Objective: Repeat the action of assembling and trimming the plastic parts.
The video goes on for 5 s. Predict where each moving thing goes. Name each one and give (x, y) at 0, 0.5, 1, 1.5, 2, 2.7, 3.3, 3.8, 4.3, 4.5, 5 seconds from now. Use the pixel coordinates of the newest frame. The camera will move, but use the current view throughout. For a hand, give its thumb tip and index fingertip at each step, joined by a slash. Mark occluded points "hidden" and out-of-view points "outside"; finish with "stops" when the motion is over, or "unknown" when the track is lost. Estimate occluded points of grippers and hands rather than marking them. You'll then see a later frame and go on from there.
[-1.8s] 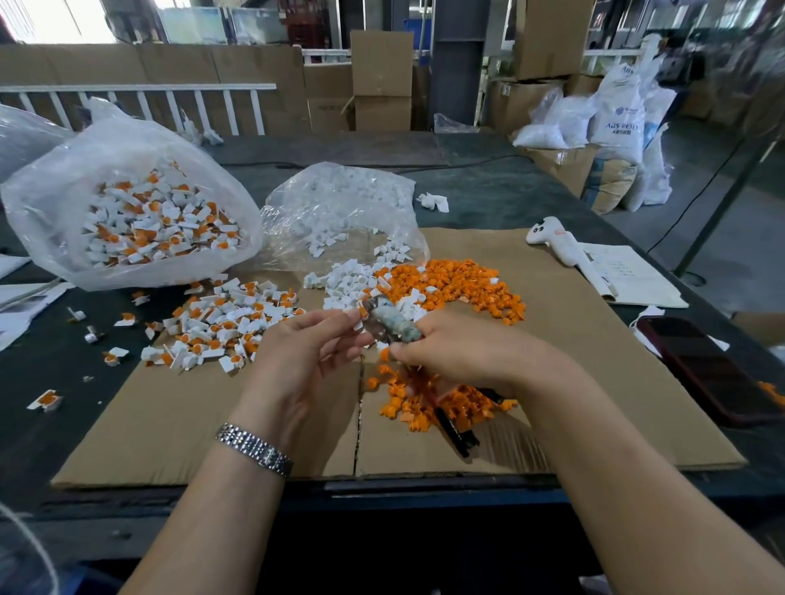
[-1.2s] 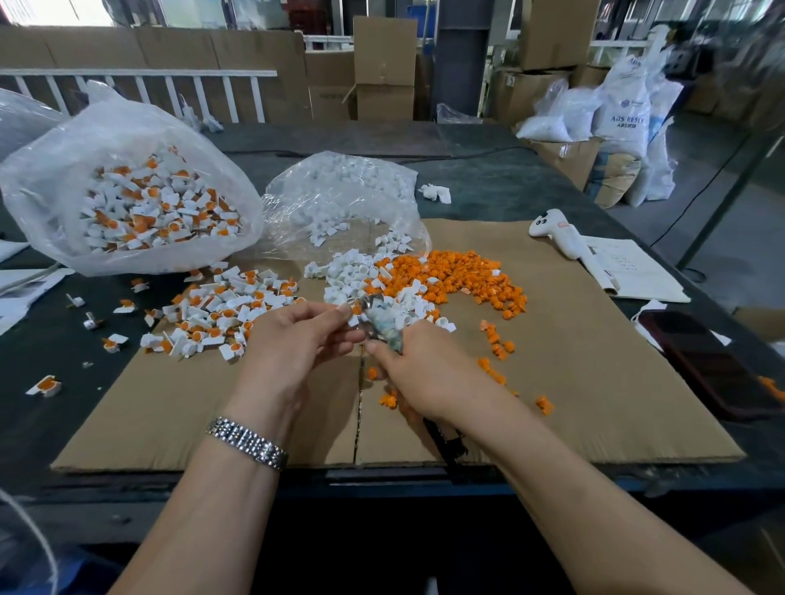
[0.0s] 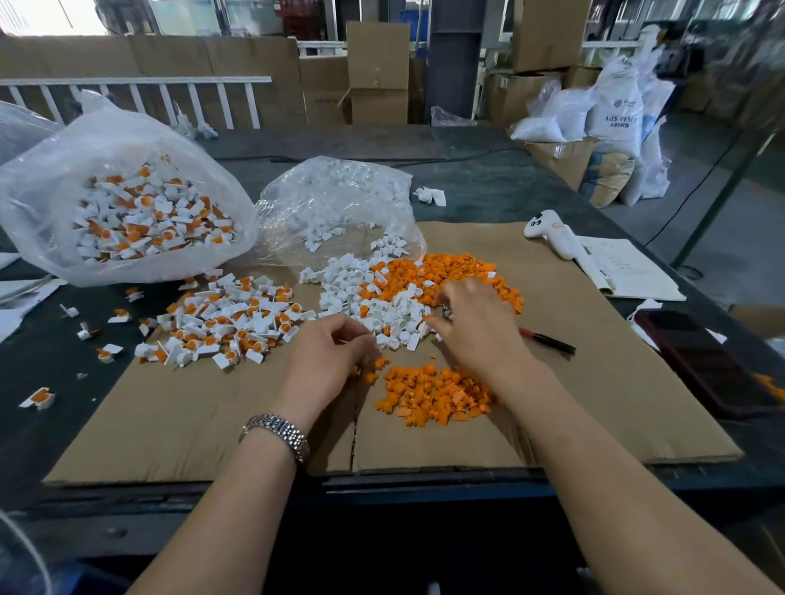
cutting pliers with red and black handles: (527, 334) (527, 334) (527, 334) (527, 334) (527, 334) (527, 334) (527, 334) (463, 318) (472, 297) (436, 297) (382, 330)
small white plastic part: hidden hidden (395, 333) (389, 326) (385, 330) (373, 327) (374, 332) (367, 325) (358, 315) (350, 303) (345, 302)
small orange plastic insert: hidden hidden hidden hidden hidden (384, 324) (381, 331) (377, 329) (368, 317) (360, 306) (355, 303)
left hand: (371, 333)/(372, 339) (392, 328)/(379, 328) (399, 337)/(394, 335) (388, 339)/(391, 324) (386, 333)/(391, 316) (368, 324)/(376, 318) (372, 332)/(377, 328) (372, 335)/(370, 328) (365, 323)/(360, 316) (359, 310)/(357, 302) (352, 308)/(350, 304)
right hand: (424, 315)/(440, 299) (412, 320)/(406, 318) (421, 312)/(419, 312) (400, 317)/(400, 319) (389, 311)/(393, 321) (386, 331)/(382, 316) (386, 336)/(379, 320) (443, 312)/(455, 298) (467, 310)/(491, 319) (429, 318)/(438, 338) (375, 339)/(383, 358)

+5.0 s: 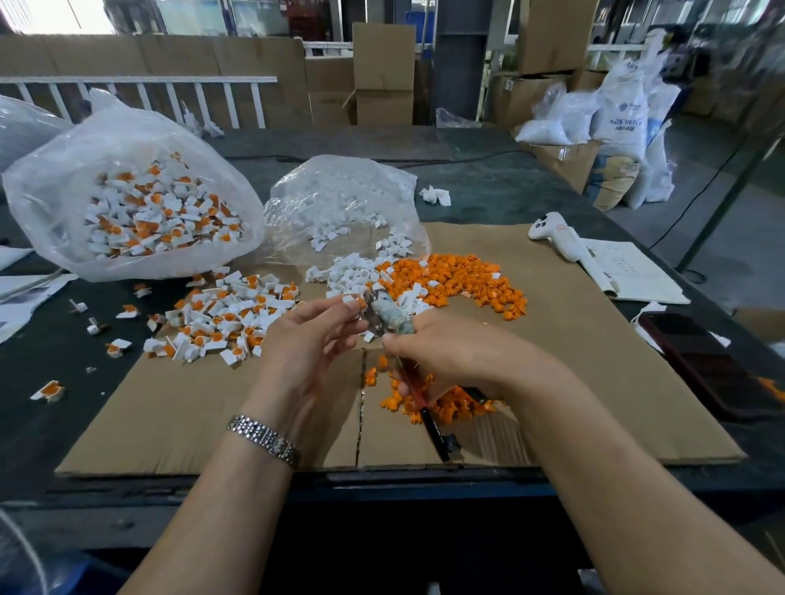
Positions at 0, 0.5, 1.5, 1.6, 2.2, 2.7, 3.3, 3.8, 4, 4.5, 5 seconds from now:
cutting pliers with red and black handles: (399, 324) (398, 330) (473, 311) (486, 322) (486, 322) (486, 322) (486, 322) (486, 322) (486, 322) (470, 320) (438, 296)
small white plastic part: hidden hidden hidden hidden (358, 322) (362, 318) (365, 319) (370, 322) (371, 323) (365, 321) (360, 301)
small orange plastic insert: hidden hidden hidden hidden hidden (370, 310) (374, 318) (378, 325) (380, 328) (374, 323) (366, 297)
left hand: (359, 307)/(357, 302) (362, 316)/(360, 313) (363, 319)/(368, 310) (360, 322)/(360, 314) (352, 327)/(353, 317) (361, 326)/(367, 310) (363, 322)/(369, 313) (371, 332)/(369, 330) (372, 336)/(371, 334) (368, 328)/(365, 324) (362, 301)/(363, 302)
right hand: (381, 337)/(389, 355) (372, 337)/(391, 364) (451, 319)/(493, 313) (450, 315)/(487, 306) (382, 332)/(384, 333) (373, 306)/(375, 310) (376, 326)/(374, 297) (378, 331)/(373, 313) (379, 335)/(377, 316) (462, 333)/(492, 331) (427, 321)/(436, 332)

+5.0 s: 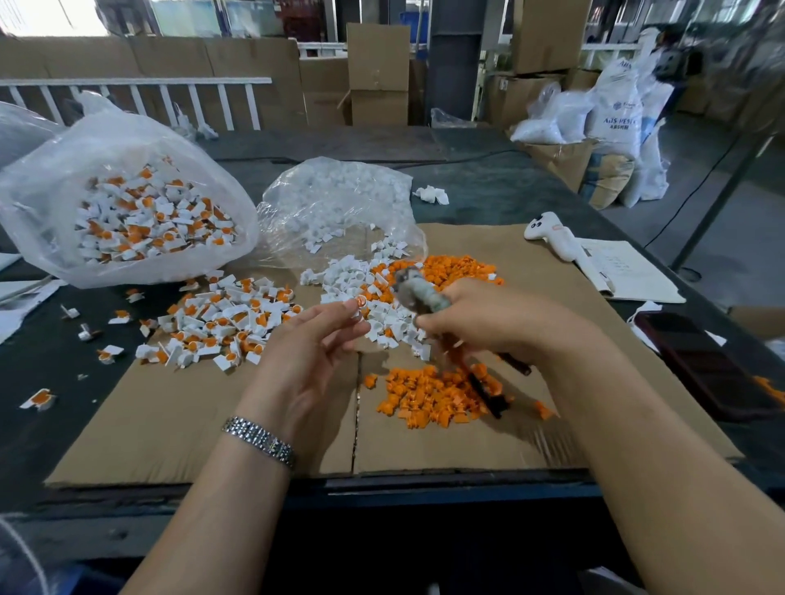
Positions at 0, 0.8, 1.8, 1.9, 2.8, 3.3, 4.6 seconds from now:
cutting pliers with red and black handles: (432, 301) (392, 319) (454, 315) (457, 319) (484, 334) stops
small white plastic part: (355, 304) (354, 303) (309, 326) hidden hidden hidden hidden
small orange plastic insert: (361, 301) (361, 300) (316, 331) hidden hidden hidden hidden
left hand: (356, 305)/(358, 305) (357, 305)/(354, 307) (305, 328)/(303, 328) (283, 331)/(279, 320) (374, 345)/(380, 344) (349, 347)/(355, 329) (362, 332)/(362, 320)
right hand: (423, 324)/(431, 335) (365, 325)/(379, 347) (438, 323)/(474, 329) (438, 328)/(475, 319) (369, 363)/(375, 360) (385, 333)/(387, 330) (375, 327)/(368, 309)

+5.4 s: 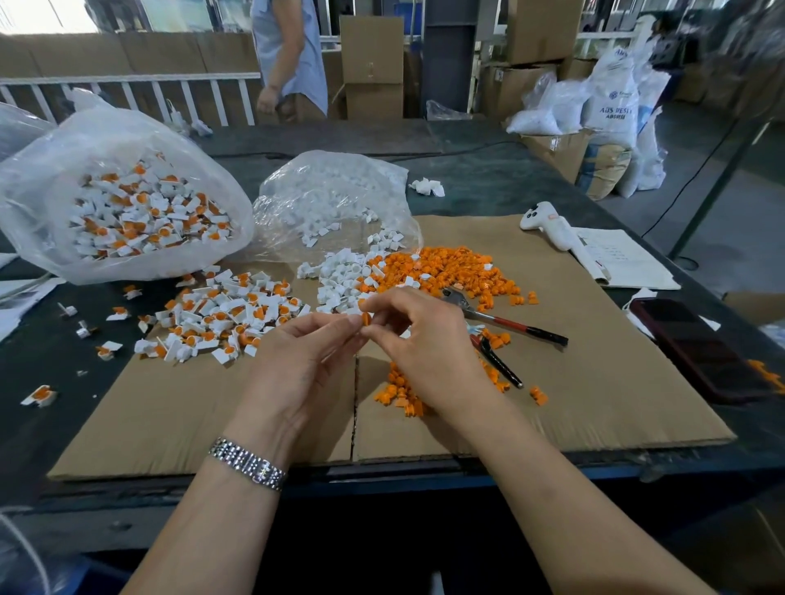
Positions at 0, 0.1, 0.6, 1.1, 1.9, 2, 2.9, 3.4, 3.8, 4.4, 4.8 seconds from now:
cutting pliers with red and black handles: (478, 323) (478, 323) (461, 313) (392, 306) (382, 314) (382, 316) (485, 313) stops
small white plastic part: (359, 318) (359, 317) (349, 310) (340, 284) (340, 295) (339, 297) hidden hidden hidden hidden hidden
small orange plastic insert: (365, 318) (364, 319) (356, 308) (348, 281) (348, 292) (347, 295) hidden hidden hidden hidden hidden
left hand: (359, 321)/(359, 323) (359, 323)/(358, 320) (354, 314)/(348, 309) (344, 285)/(337, 289) (342, 301)/(335, 304) (341, 301)/(334, 306) (335, 314)/(327, 312) (321, 304)/(309, 309) (333, 308)/(337, 294) (356, 330)/(364, 311) (361, 329)/(361, 315)
right hand: (365, 326)/(361, 304) (377, 322)/(369, 300) (461, 328)/(484, 321) (382, 327)/(389, 340) (359, 324)/(386, 349) (359, 327)/(385, 349) (445, 315)/(484, 300) (394, 335)/(398, 320) (389, 330)/(382, 324) (377, 311)/(373, 311) (372, 312)/(370, 314)

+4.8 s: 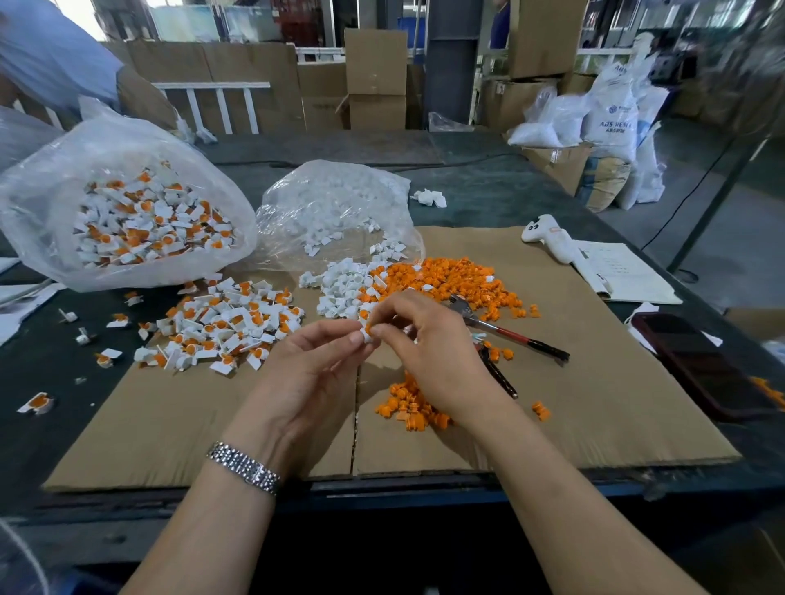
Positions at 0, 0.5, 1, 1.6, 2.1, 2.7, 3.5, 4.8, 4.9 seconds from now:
cutting pliers with red and black handles: (481, 328) (481, 328) (481, 328) (481, 328) (481, 328) (466, 327) (429, 301) (461, 310) (501, 323)
small white plastic part: (365, 334) (368, 323) (360, 326) (366, 334) (369, 326) (364, 330) (340, 301) (314, 339) hidden
small orange plastic insert: (367, 328) (369, 324) (371, 321) (379, 333) (380, 330) (373, 329) (348, 299) (311, 346) hidden
left hand: (363, 342)/(364, 327) (366, 338)/(369, 322) (363, 340)/(372, 316) (372, 345)/(377, 321) (370, 337)/(369, 329) (368, 330)/(365, 324) (344, 301)/(343, 302) (265, 323)/(265, 309) (304, 318)/(308, 311)
right hand: (374, 324)/(372, 327) (381, 324)/(377, 324) (375, 332)/(367, 310) (379, 340)/(379, 324) (379, 333)/(380, 316) (451, 318)/(476, 304) (422, 330)/(417, 339) (446, 315)/(486, 311) (451, 317)/(491, 306)

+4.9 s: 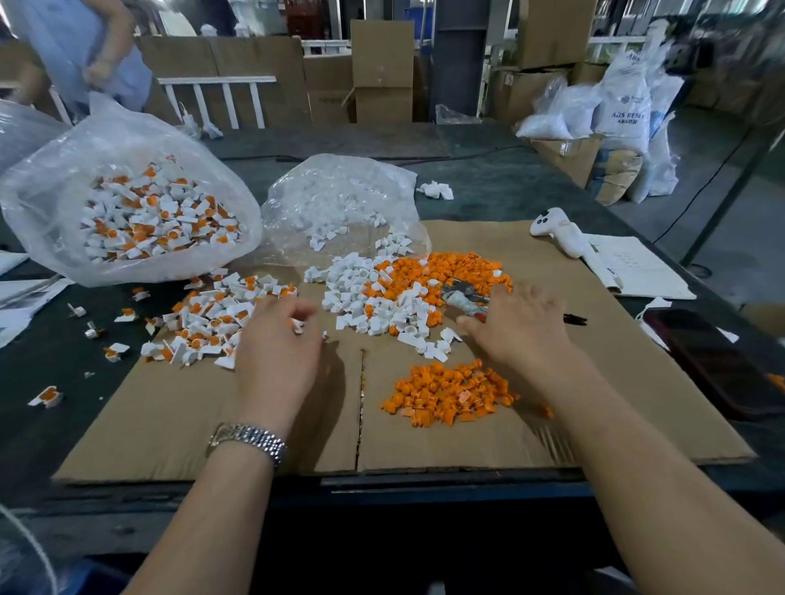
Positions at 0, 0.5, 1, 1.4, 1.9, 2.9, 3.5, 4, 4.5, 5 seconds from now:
cutting pliers with red and black handles: (469, 304) (469, 304) (469, 304) (469, 304) (469, 304) (469, 304) (469, 304) (469, 306) (476, 289) (417, 329)
small white plastic part: hidden hidden hidden (382, 333) (383, 332) (375, 328) (377, 325) (370, 326) (373, 326) (365, 301)
small orange plastic insert: hidden hidden hidden hidden (388, 327) (388, 326) (387, 328) (379, 329) (378, 322) (371, 298)
left hand: (308, 313)/(312, 306) (346, 311)/(346, 309) (355, 312)/(359, 302) (372, 333)/(382, 324) (380, 343)/(382, 327) (381, 336)/(383, 317) (375, 333)/(379, 327) (373, 335)/(373, 330) (376, 325)/(373, 323) (361, 302)/(358, 302)
right hand: (457, 312)/(498, 301) (454, 316)/(496, 310) (429, 360)/(431, 350) (425, 336)/(426, 332) (390, 323)/(388, 326) (390, 334)/(382, 314) (383, 331)/(386, 312) (449, 309)/(469, 295) (478, 304)/(497, 309) (402, 345)/(402, 364)

